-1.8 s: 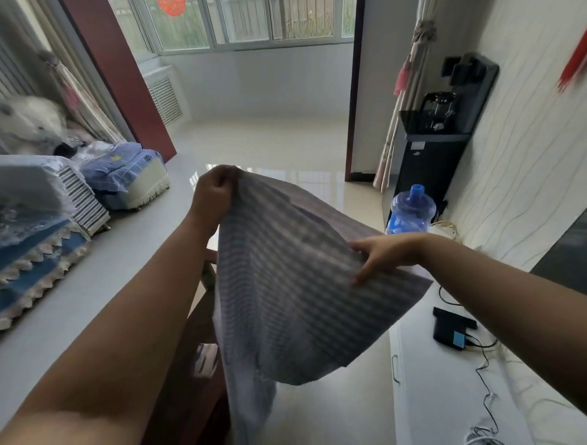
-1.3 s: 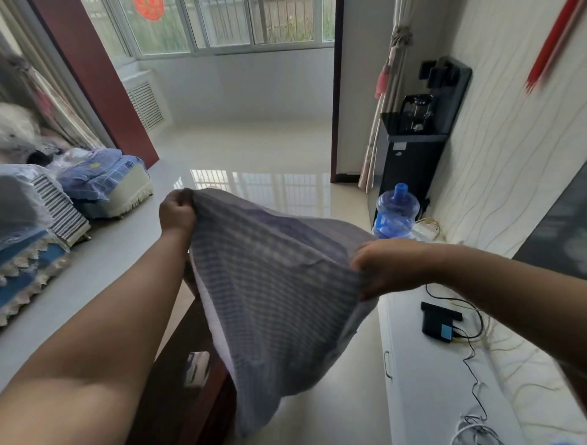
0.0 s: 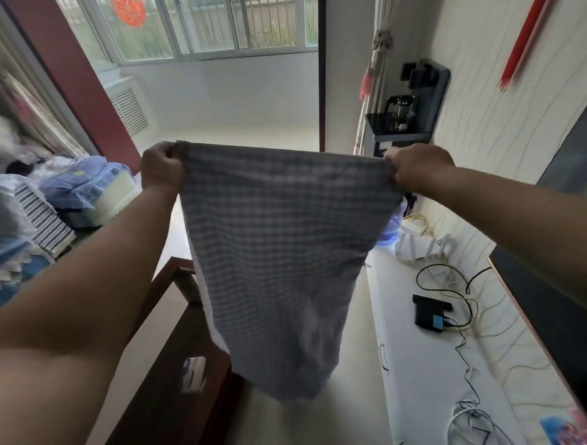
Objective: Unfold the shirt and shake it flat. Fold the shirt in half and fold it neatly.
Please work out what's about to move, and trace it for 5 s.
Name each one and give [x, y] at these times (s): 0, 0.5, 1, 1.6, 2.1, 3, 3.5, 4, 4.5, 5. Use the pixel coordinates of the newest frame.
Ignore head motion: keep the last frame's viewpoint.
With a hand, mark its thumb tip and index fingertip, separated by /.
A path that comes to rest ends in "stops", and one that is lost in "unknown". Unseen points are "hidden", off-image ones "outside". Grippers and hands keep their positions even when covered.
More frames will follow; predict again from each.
blue and white checked shirt: [284, 257] [296, 259] [302, 249] [307, 253] [290, 202] [228, 142] [134, 290] [69, 374] [29, 422] [96, 356]
left hand: [182, 144]/[184, 147] [193, 162]/[192, 159] [166, 140]/[179, 135] [225, 141]/[231, 166] [239, 152]/[238, 148] [161, 119]/[154, 116] [23, 312]/[22, 312] outside outside [3, 324]/[12, 321]
right hand: [394, 167]/[391, 159] [399, 156]/[402, 156] [407, 131]/[394, 141] [354, 181]/[361, 179] [350, 135]/[356, 132] [276, 124]/[278, 126] [199, 288]/[214, 293] outside [77, 436]/outside [175, 292]/[168, 298]

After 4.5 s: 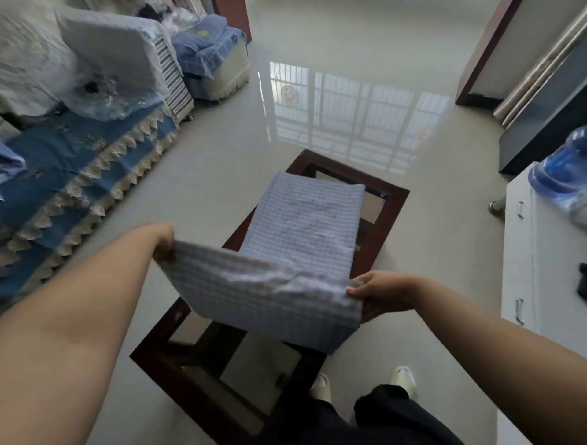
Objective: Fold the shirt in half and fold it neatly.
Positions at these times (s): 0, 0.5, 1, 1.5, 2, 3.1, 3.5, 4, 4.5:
blue and white checked shirt: [289, 266] [313, 226] [319, 219] [309, 238] [330, 247] [521, 339] outside outside outside
left hand: [175, 262]/[166, 256] [233, 173]/[236, 172] [282, 221]/[265, 222] [298, 292]/[295, 302] [322, 288]/[325, 291] [502, 243]/[501, 238] outside outside outside
right hand: [344, 292]/[340, 300] [387, 187]/[381, 192] [365, 207]/[374, 203] [330, 299]/[335, 301] [353, 294]/[356, 291] [515, 229]/[510, 229] outside outside outside

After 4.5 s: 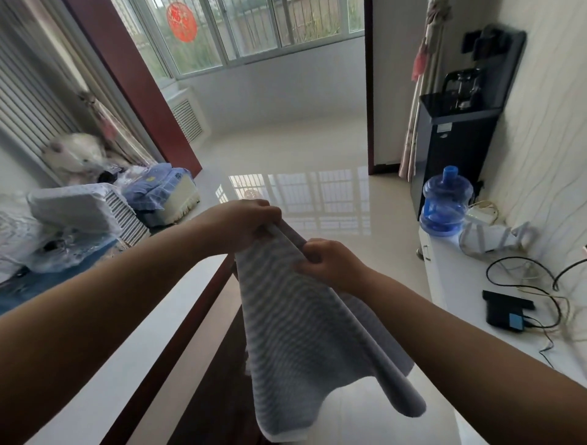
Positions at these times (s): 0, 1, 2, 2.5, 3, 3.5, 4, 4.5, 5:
blue and white checked shirt: [307, 335] [302, 279] [340, 291] [320, 287] [286, 317] [355, 375] [312, 308] [338, 327] [328, 330]
left hand: [268, 231]/[280, 223] [206, 231]/[218, 208] [285, 304]/[307, 287] [273, 277]/[281, 272] [273, 276]/[285, 253] [333, 304]/[324, 309] [314, 263]/[305, 267] [272, 257]/[264, 260] [272, 269]/[269, 273]
right hand: [290, 260]/[301, 273] [366, 228]/[352, 221] [375, 214]/[379, 208] [358, 231]/[355, 220] [342, 276]/[343, 274] [342, 307]/[338, 300] [382, 318]/[390, 312] [345, 268]/[362, 270] [345, 249]/[342, 231]

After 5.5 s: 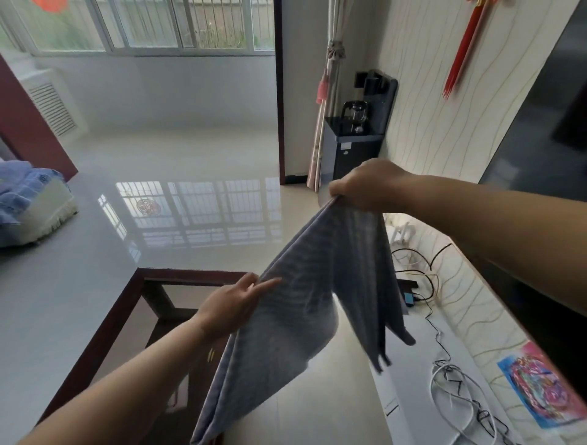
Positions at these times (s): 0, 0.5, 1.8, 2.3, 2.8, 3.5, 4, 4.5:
blue and white checked shirt: [303, 298] [303, 278] [284, 311] [324, 334] [403, 284] [408, 357] [406, 369] [408, 371]
left hand: [262, 303]/[279, 278] [255, 233]/[260, 230] [209, 246]/[206, 243] [262, 261]/[277, 238] [351, 250]/[352, 252] [376, 414]/[380, 396] [394, 360]/[396, 349] [378, 396]/[391, 379]
right hand: [338, 189]/[334, 194] [380, 236]/[359, 223] [311, 271]/[317, 268] [361, 282]/[357, 275] [455, 270]/[451, 268] [452, 413]/[442, 397] [394, 356]/[396, 342] [422, 379]/[418, 362]

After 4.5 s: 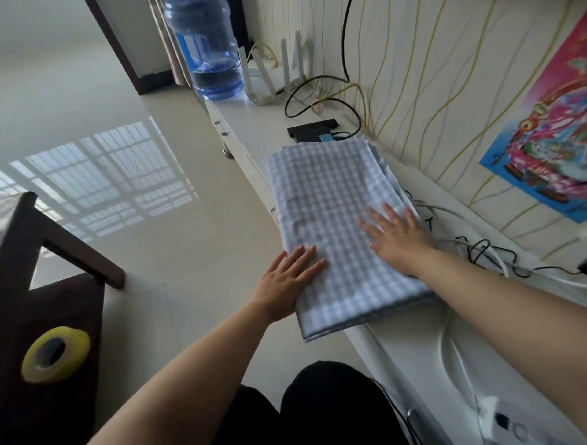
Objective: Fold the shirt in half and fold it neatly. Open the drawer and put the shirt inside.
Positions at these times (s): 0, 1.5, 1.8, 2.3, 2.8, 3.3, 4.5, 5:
blue and white checked shirt: [347, 234] [333, 203] [331, 201] [334, 195] [343, 222] [337, 220] [342, 198] [343, 197]
white-fronted wooden drawer: [276, 220] [276, 220] [276, 220] [276, 220] [276, 220] [276, 220] [291, 236] [267, 248]
left hand: [310, 296]/[323, 259] [281, 217]/[276, 241] [268, 228]/[280, 195] [282, 240]/[279, 212] [263, 201]/[272, 225] [270, 196]/[290, 223] [274, 205]/[287, 223] [218, 230]/[225, 254]
right hand: [371, 238]/[359, 214] [339, 234]/[340, 207] [338, 238]/[340, 206] [369, 242]/[343, 211] [356, 199]/[363, 192] [327, 216]/[336, 191] [323, 216]/[342, 189] [323, 216]/[342, 189]

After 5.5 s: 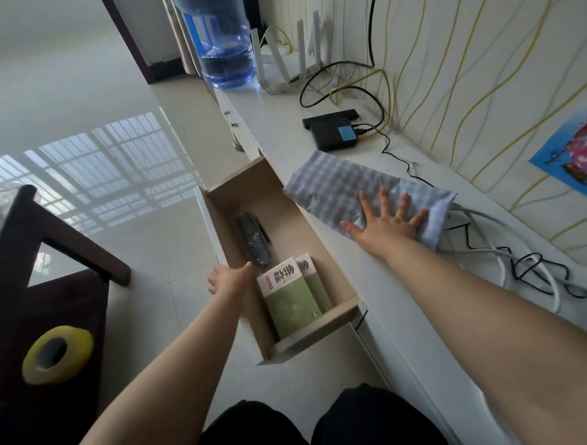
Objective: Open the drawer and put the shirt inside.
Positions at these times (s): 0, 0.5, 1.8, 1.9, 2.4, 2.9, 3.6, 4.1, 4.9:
blue and white checked shirt: [367, 197] [363, 213] [261, 242] [257, 246] [250, 255] [271, 226] [294, 234] [301, 242] [305, 236]
left hand: [254, 261]/[228, 269] [322, 223]/[328, 231] [252, 254]/[256, 259] [246, 226]/[250, 247] [260, 258]/[246, 255] [265, 229]/[251, 213] [293, 214]/[284, 211] [289, 246]/[276, 241] [233, 246]/[219, 259]
right hand: [341, 219]/[363, 188] [353, 190]/[386, 179] [279, 242]/[274, 226] [273, 248]/[264, 233] [252, 305]/[248, 293] [345, 237]/[345, 215] stops

